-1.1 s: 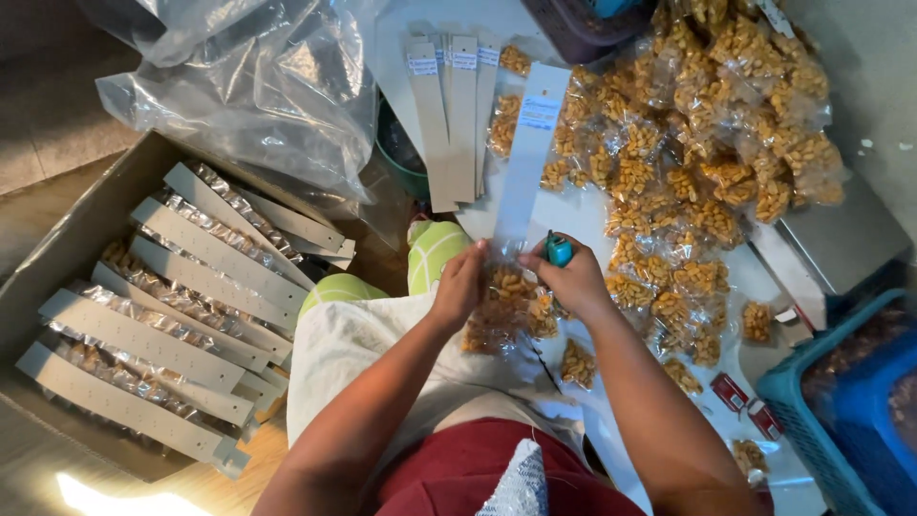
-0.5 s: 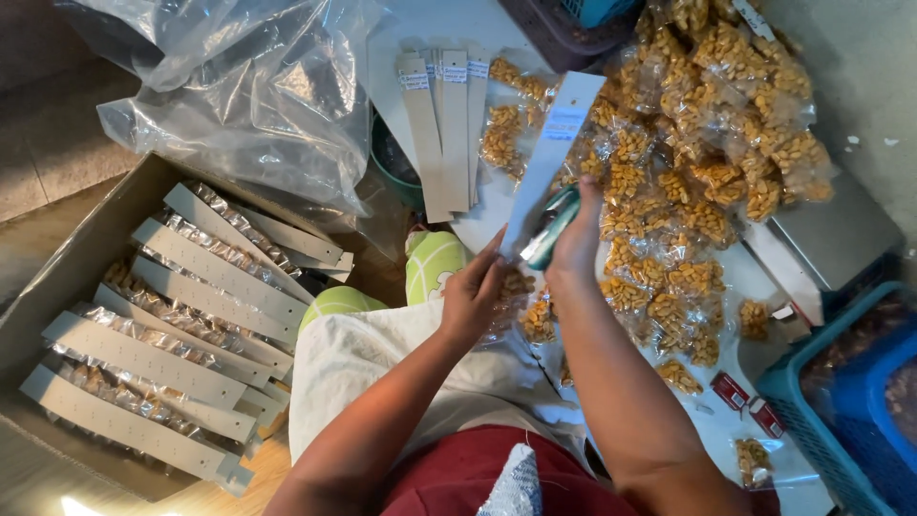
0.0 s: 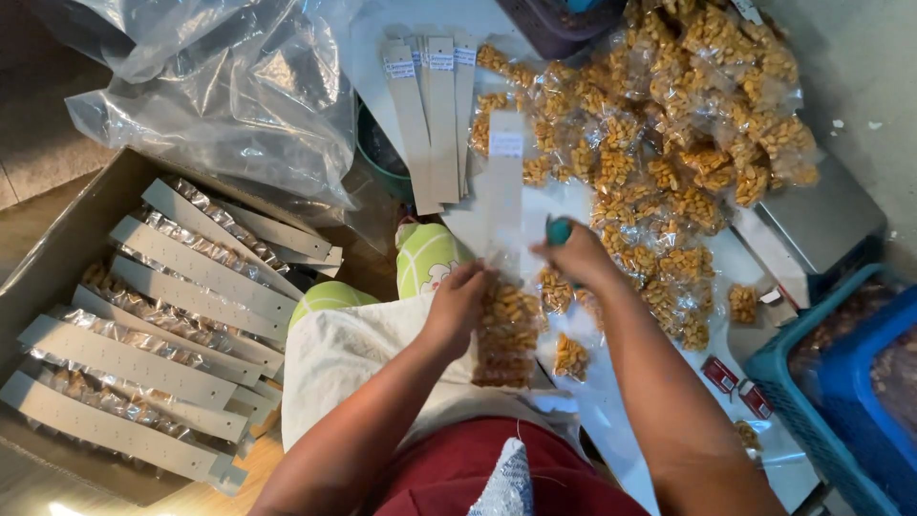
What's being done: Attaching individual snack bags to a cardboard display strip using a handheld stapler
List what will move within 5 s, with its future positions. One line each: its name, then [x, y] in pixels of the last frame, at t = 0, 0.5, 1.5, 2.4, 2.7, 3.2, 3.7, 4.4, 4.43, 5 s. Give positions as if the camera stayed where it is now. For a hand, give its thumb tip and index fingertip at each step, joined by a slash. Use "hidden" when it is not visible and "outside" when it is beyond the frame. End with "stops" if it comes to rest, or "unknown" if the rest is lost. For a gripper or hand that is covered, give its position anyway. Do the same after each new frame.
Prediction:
teal handheld stapler: [557, 231] [562, 269] [530, 238] [619, 285] [583, 267] [560, 226] [548, 229] [608, 286] [607, 281] [542, 222]
cardboard display strip with snack bags: [504, 247] [476, 241] [527, 242] [484, 247] [491, 252] [497, 245] [518, 250] [480, 247] [479, 247] [492, 248]
clear bag of golden snacks: [506, 302] [473, 299] hidden hidden hidden hidden hidden hidden hidden hidden
clear bag of golden snacks: [556, 291] [515, 315] [545, 294] [512, 277] hidden hidden hidden hidden hidden hidden
clear bag of golden snacks: hidden hidden hidden [587, 282] [512, 311] [499, 275] [519, 282] [483, 269] [484, 270] hidden
clear bag of golden snacks: hidden hidden hidden [555, 296] [555, 296] [555, 296] [556, 294] [559, 292] [560, 294] [493, 266]
left hand: [489, 275]/[495, 267] [476, 264]/[473, 246] [507, 272]/[515, 238] [481, 260]/[480, 241] [488, 259]/[486, 237] [484, 247]/[489, 228] [511, 268]/[511, 222] [487, 241]/[476, 224] [488, 242]/[478, 223] [479, 233]/[481, 217]
right hand: [529, 252]/[544, 247] [536, 296]/[534, 282] [579, 188]/[546, 210] [604, 298]/[619, 285] [554, 290]/[554, 273] [563, 189]/[556, 204] [589, 180]/[565, 184] [586, 296]/[587, 285] [578, 293]/[579, 282] [501, 231]/[521, 225]

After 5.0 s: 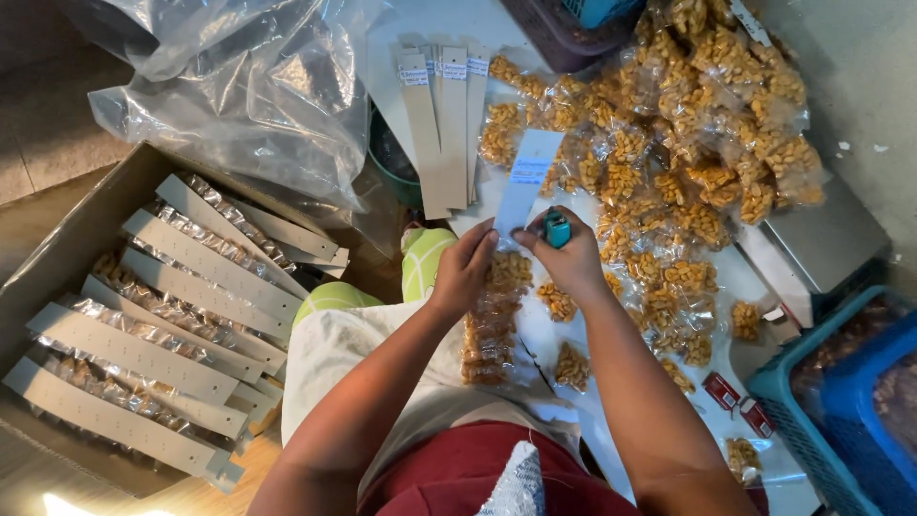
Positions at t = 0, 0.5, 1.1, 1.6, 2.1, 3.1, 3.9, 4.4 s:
teal handheld stapler: [556, 229] [552, 227] [584, 268] [546, 222] [543, 214] [640, 241] [585, 221] [599, 203]
cardboard display strip with snack bags: [506, 252] [527, 265] [486, 253] [491, 262] [489, 255] [506, 276] [514, 268] [518, 267]
clear bag of golden snacks: [509, 269] [531, 281] [496, 263] hidden hidden hidden hidden hidden
clear bag of golden snacks: [556, 300] [555, 297] [555, 294] [521, 261] [487, 254] [519, 275] hidden hidden
clear bag of golden snacks: hidden hidden hidden hidden hidden [611, 301] [520, 251] [526, 258]
left hand: [494, 237]/[496, 222] [520, 262]/[527, 226] [484, 224]/[481, 219] [493, 224]/[498, 220] [471, 211]/[496, 221] [512, 243]/[508, 240] [503, 202]/[519, 210] [518, 225]/[524, 190]
right hand: [515, 236]/[535, 232] [616, 188]/[571, 207] [580, 285]/[585, 281] [518, 248]/[519, 236] [501, 222]/[517, 217] [611, 236]/[619, 240] [542, 223]/[556, 224] [638, 155]/[607, 170]

